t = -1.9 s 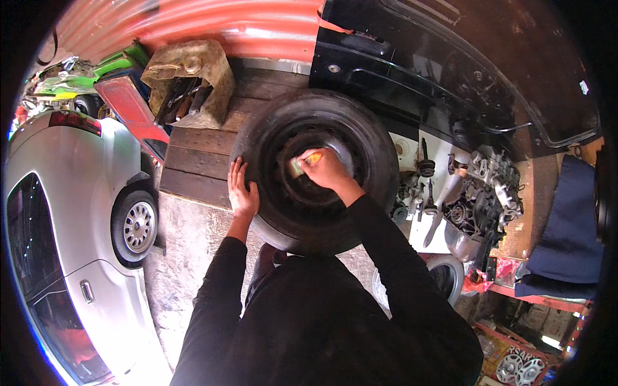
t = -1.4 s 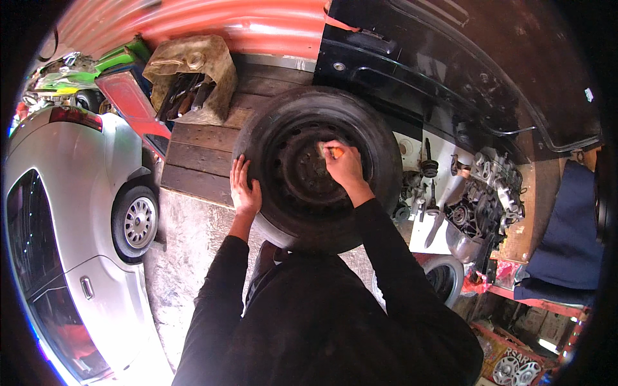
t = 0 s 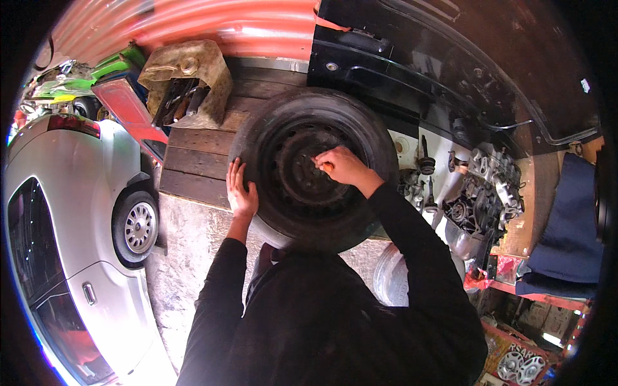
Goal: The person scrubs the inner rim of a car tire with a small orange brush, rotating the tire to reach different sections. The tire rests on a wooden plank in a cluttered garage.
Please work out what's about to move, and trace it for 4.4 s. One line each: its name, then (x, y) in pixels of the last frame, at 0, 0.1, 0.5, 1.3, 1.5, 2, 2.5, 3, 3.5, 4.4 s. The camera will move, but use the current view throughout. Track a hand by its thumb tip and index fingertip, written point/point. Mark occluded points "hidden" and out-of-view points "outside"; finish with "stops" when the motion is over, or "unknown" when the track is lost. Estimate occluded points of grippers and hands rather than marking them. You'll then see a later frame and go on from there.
small orange-handled brush: (322, 165) (334, 160) (351, 166) (318, 185) (314, 167) (316, 178) (336, 187) (345, 141) (331, 123) (324, 124)
right hand: (321, 165)/(317, 167) (332, 163)/(327, 162) (346, 165)/(344, 162) (314, 184)/(311, 183) (309, 169)/(308, 167) (313, 178)/(312, 176) (334, 186)/(333, 184) (339, 141)/(337, 137) (327, 125)/(327, 121) (320, 127)/(318, 125)

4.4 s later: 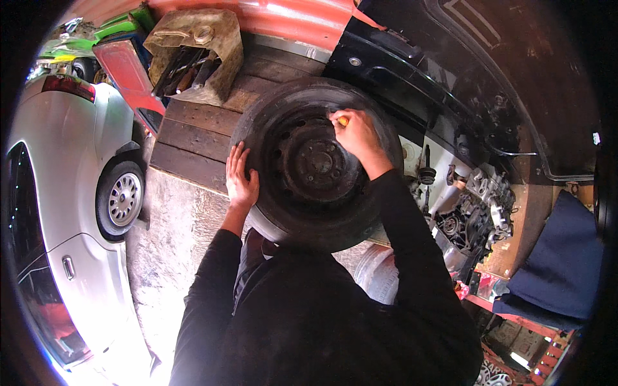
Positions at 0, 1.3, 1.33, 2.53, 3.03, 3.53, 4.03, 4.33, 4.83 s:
small orange-handled brush: (339, 119) (322, 159) (319, 169) (355, 201) (351, 198) (311, 213) (326, 193) (294, 204) (280, 231)
left hand: (251, 171)/(248, 149) (250, 172)/(248, 150) (250, 172)/(248, 150) (247, 166)/(245, 145) (249, 166)/(247, 144) (250, 164)/(249, 144) (247, 160)/(248, 143) (247, 161)/(249, 144) (240, 162)/(242, 143)
right hand: (335, 121)/(333, 119) (321, 158)/(321, 156) (322, 162)/(322, 160) (357, 204)/(356, 200) (342, 207)/(343, 202) (311, 213)/(312, 210) (319, 194)/(321, 190) (291, 215)/(288, 210) (280, 239)/(278, 235)

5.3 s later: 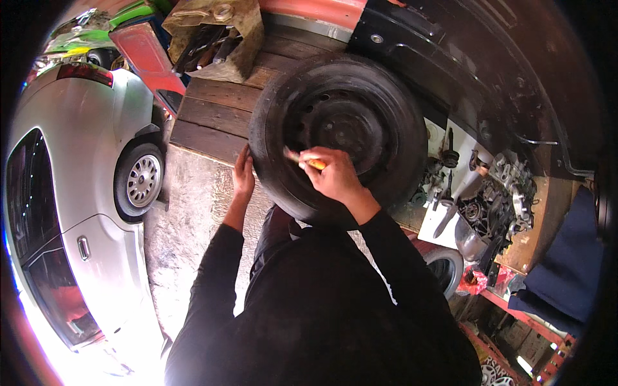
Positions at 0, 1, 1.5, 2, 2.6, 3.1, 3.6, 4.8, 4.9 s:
small orange-handled brush: (305, 159) (329, 123) (332, 97) (326, 86) (308, 100) (305, 131) (311, 160) (337, 181) (354, 180)
right hand: (301, 168)/(301, 164) (326, 122)/(328, 122) (331, 99)/(327, 94) (327, 89)/(321, 91) (313, 111)/(309, 113) (310, 140)/(307, 145) (319, 167)/(314, 173) (341, 187)/(333, 182) (356, 186)/(349, 181)

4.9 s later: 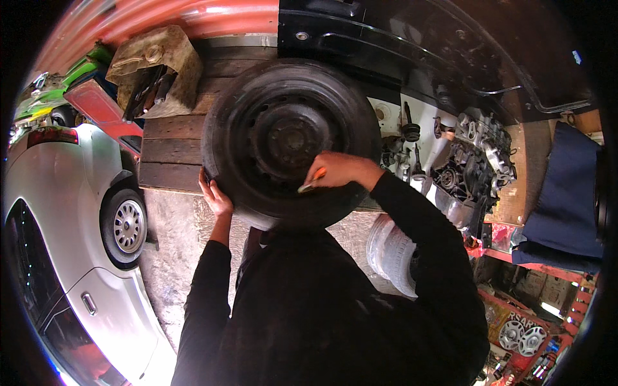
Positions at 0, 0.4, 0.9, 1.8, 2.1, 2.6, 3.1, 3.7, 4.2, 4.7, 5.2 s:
small orange-handled brush: (311, 180) (304, 181) (325, 160) (351, 149) (343, 144) (342, 152) (344, 145) (346, 136) (341, 149) (342, 124) (305, 95)
right hand: (313, 186)/(307, 183) (302, 183)/(302, 179) (324, 164)/(323, 160) (352, 149)/(350, 145) (346, 143)/(344, 139) (342, 155)/(339, 151) (344, 146)/(342, 141) (347, 141)/(343, 139) (347, 149)/(341, 148) (339, 125)/(330, 123) (306, 99)/(301, 93)

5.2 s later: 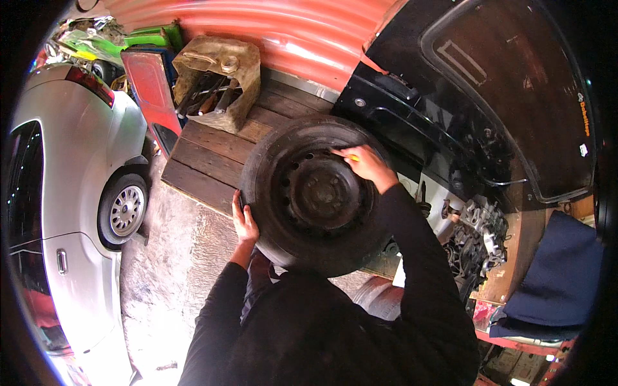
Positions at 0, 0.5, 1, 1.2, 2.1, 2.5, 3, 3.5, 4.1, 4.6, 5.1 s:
small orange-handled brush: (346, 155) (376, 182) (327, 144) (331, 135) (283, 164) (277, 132) (287, 115) (306, 117) (348, 133) (369, 125) (370, 124)
right hand: (346, 159)/(342, 153) (372, 177)/(374, 174) (328, 144)/(323, 142) (331, 142)/(327, 138) (283, 161)/(283, 159) (279, 125)/(279, 122) (286, 110)/(286, 108) (307, 114)/(306, 113) (351, 124)/(350, 124) (372, 122)/(372, 120) (366, 121)/(365, 119)

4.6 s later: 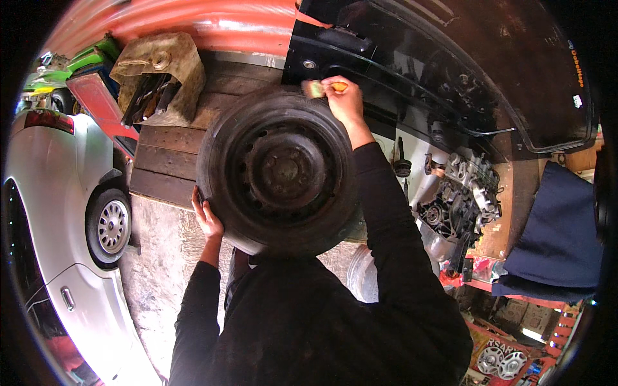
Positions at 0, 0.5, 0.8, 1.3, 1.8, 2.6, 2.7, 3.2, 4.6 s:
small orange-handled brush: (323, 88) (325, 87) (253, 120) (250, 104) (216, 120) (229, 151) (224, 162) (257, 211) (370, 171)
right hand: (326, 84)/(326, 82) (319, 83)/(318, 82) (254, 119)/(254, 117) (237, 103)/(238, 102) (220, 110)/(221, 109) (222, 154)/(223, 150) (223, 160)/(224, 158) (254, 214)/(256, 211) (361, 173)/(364, 172)

